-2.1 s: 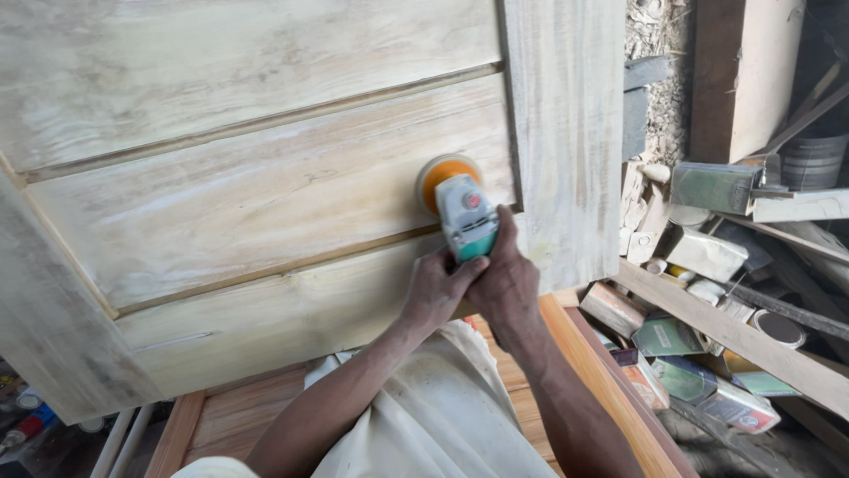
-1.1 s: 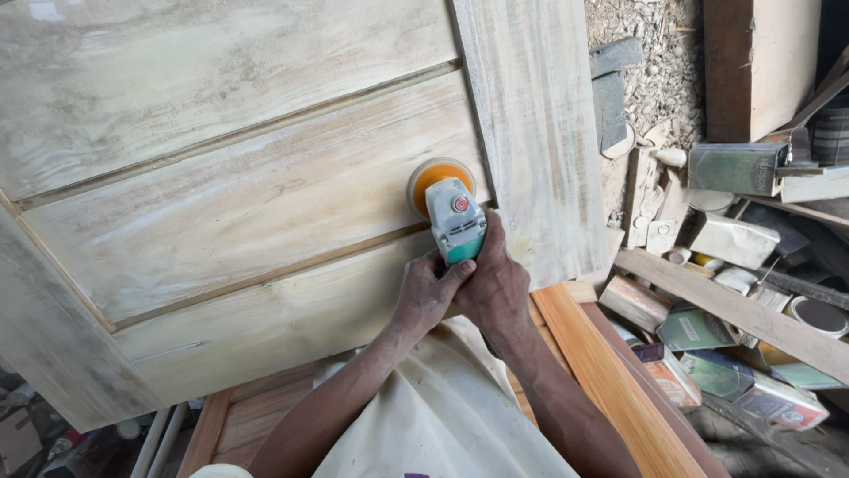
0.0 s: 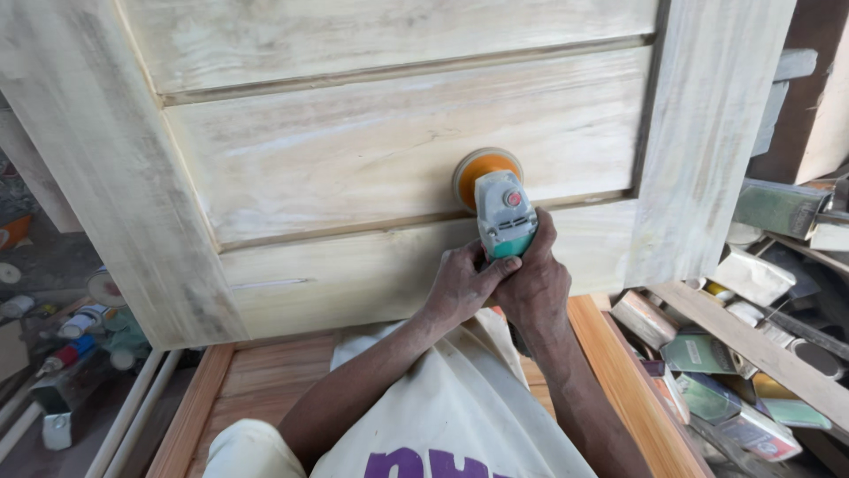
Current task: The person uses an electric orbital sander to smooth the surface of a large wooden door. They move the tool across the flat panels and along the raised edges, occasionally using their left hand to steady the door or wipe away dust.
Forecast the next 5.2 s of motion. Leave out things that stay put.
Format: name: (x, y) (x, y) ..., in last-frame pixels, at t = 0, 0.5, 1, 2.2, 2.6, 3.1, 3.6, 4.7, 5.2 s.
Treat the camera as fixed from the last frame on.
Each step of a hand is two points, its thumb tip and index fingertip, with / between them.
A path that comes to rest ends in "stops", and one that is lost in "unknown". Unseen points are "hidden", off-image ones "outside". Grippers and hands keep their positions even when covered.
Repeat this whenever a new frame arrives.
teal and grey electric sander with orange disc: (504, 219) (387, 238) (311, 246) (235, 252) (218, 253) (276, 244) (256, 248) (576, 202) (626, 178)
left hand: (519, 263)/(506, 257) (399, 284)/(402, 273) (320, 291)/(335, 277) (246, 295)/(268, 282) (230, 292)/(261, 280) (291, 286)/(302, 282) (278, 284)/(297, 277) (598, 240)/(576, 240) (650, 219)/(620, 223)
right hand: (490, 263)/(541, 214) (379, 278)/(419, 229) (312, 284)/(342, 233) (248, 289)/(266, 235) (231, 292)/(244, 234) (275, 289)/(308, 233) (276, 287)/(288, 230) (566, 230)/(614, 191) (611, 212)/(667, 173)

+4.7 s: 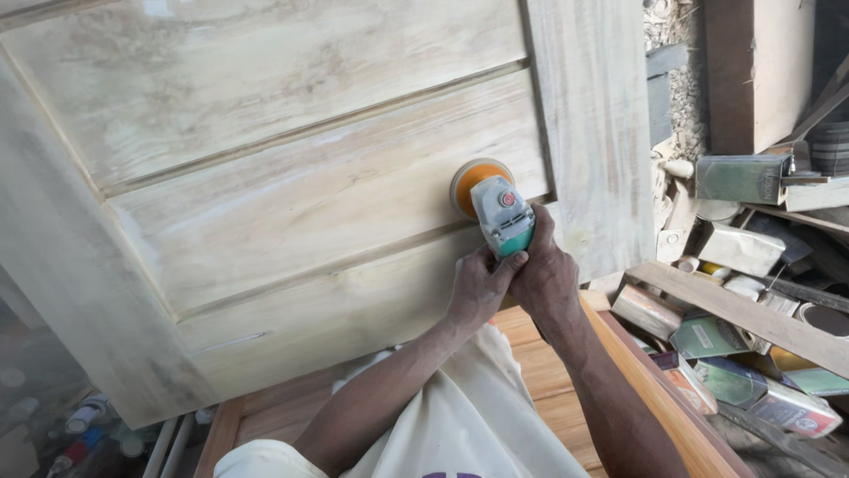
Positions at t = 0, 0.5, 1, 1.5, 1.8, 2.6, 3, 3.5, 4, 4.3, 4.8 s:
teal and grey electric sander with orange disc: (503, 219) (548, 190) (541, 160) (558, 160) (509, 175) (562, 169) (536, 126) (533, 119) (479, 130) (537, 104) (434, 141)
left hand: (526, 254)/(515, 255) (573, 227)/(555, 233) (558, 198)/(545, 213) (577, 200)/(560, 215) (527, 208)/(518, 215) (579, 205)/(561, 215) (550, 161)/(539, 178) (548, 153)/(537, 174) (499, 158)/(499, 165) (551, 137)/(541, 160) (450, 176)/(453, 189)
right hand: (497, 247)/(536, 205) (540, 224)/(586, 180) (531, 195)/(579, 151) (546, 197)/(598, 153) (511, 215)/(553, 163) (554, 207)/(603, 163) (533, 170)/(580, 120) (537, 162)/(578, 113) (495, 176)/(521, 121) (538, 149)/(586, 98) (442, 185)/(476, 134)

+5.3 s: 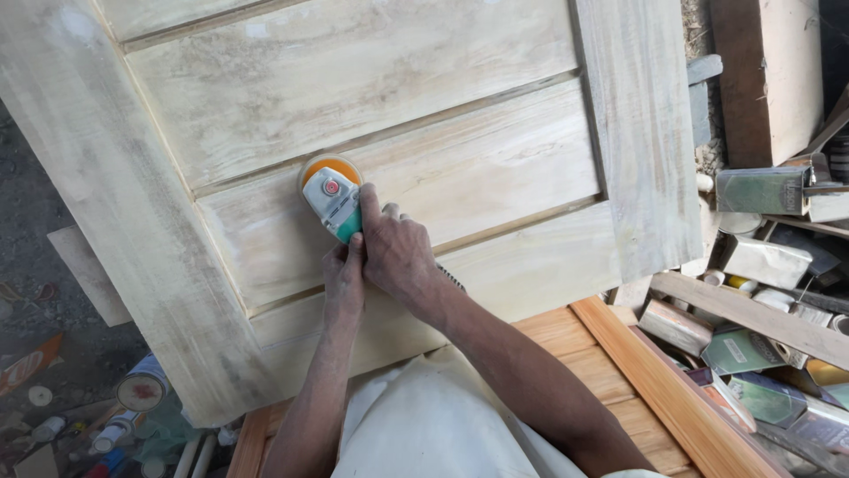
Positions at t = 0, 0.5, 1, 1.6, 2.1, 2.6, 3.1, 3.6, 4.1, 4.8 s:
teal and grey electric sander with orange disc: (337, 207) (466, 168) (578, 142) (478, 177) (603, 120) (603, 123) (439, 202) (442, 202) (607, 160) (311, 231)
left hand: (357, 233)/(373, 237) (486, 197)/(487, 209) (595, 175)/(569, 202) (495, 205)/(497, 208) (620, 152)/(596, 176) (620, 157)/(596, 183) (454, 233)/(453, 237) (460, 231)/(462, 236) (624, 194)/(595, 216) (327, 261)/(350, 249)
right hand: (368, 242)/(374, 184) (480, 206)/(506, 155) (561, 174)/(615, 140) (493, 219)/(525, 163) (589, 157)/(641, 120) (590, 163)/(641, 125) (453, 241)/(480, 188) (465, 241)/(484, 185) (585, 192)/(640, 164) (335, 288)/(346, 219)

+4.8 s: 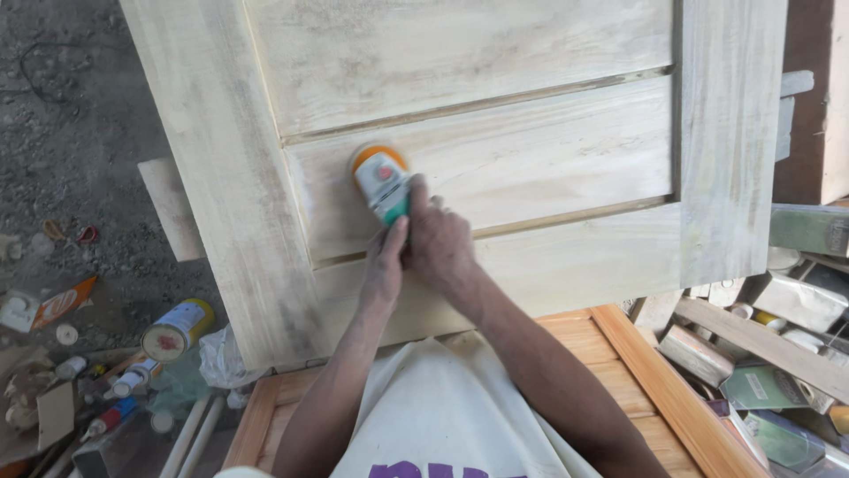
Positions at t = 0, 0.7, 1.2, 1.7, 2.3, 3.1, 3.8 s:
teal and grey electric sander with orange disc: (386, 191) (515, 183) (551, 191) (345, 245) (510, 219) (482, 233) (321, 261)
left hand: (400, 221)/(414, 216) (530, 211)/(531, 217) (560, 218)/(544, 231) (358, 274)/(373, 265) (529, 251)/(527, 261) (492, 268)/(480, 280) (317, 294)/(333, 291)
right hand: (403, 248)/(424, 181) (508, 226)/(551, 174) (528, 218)/(584, 193) (358, 288)/(377, 232) (516, 262)/(549, 210) (470, 267)/(518, 230) (319, 299)/(356, 249)

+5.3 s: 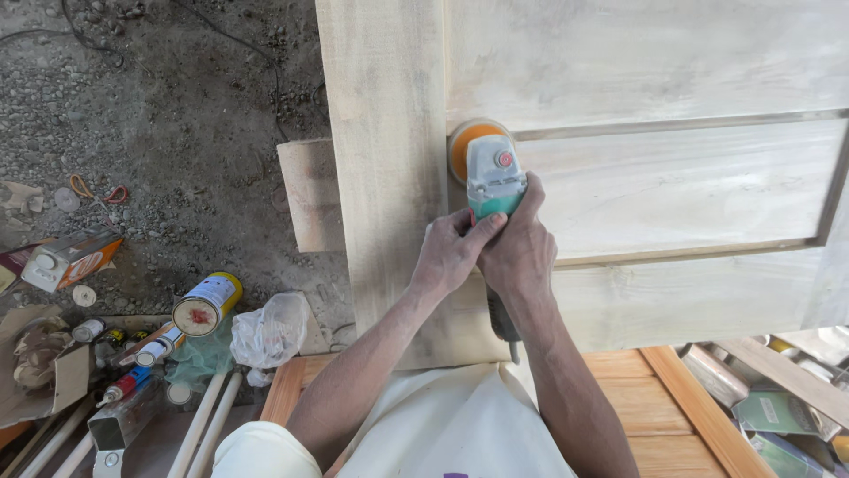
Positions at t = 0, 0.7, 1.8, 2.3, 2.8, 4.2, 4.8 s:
teal and grey electric sander with orange disc: (495, 181) (491, 236) (582, 190) (513, 205) (491, 185) (517, 243) (486, 245)
left hand: (502, 218)/(492, 236) (498, 274)/(491, 276) (463, 188)/(456, 162) (507, 255)/(511, 251) (497, 225)/(497, 231) (518, 286)/(511, 282) (492, 284)/(489, 279)
right hand: (474, 218)/(535, 174) (471, 274)/(534, 229) (556, 237)/(624, 193) (496, 270)/(561, 196) (475, 230)/(540, 183) (496, 278)/(557, 241) (472, 286)/(530, 240)

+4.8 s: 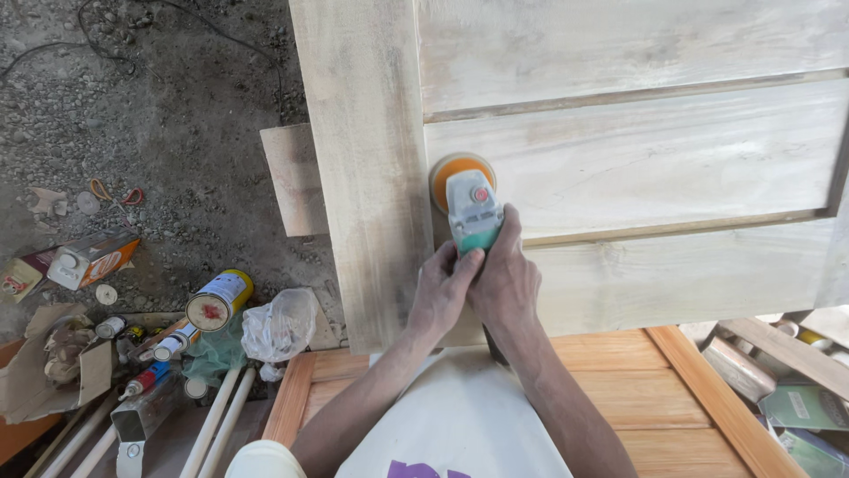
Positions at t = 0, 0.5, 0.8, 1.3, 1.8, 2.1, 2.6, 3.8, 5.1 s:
teal and grey electric sander with orange disc: (474, 215) (473, 197) (578, 191) (549, 167) (544, 166) (558, 171) (747, 164) (525, 243) (483, 258)
left hand: (479, 252)/(479, 251) (477, 233)/(479, 240) (487, 280)/(483, 232) (441, 220)/(434, 205) (424, 139)/(423, 97) (428, 146)/(412, 93) (557, 201)/(529, 135) (545, 285)/(541, 276) (496, 299)/(497, 295)
right hand: (461, 258)/(517, 208) (461, 239)/(516, 191) (556, 228)/(618, 188) (541, 221)/(593, 161) (534, 217)/(590, 159) (552, 217)/(603, 161) (713, 212)/(787, 168) (525, 284)/(568, 232) (480, 294)/(523, 245)

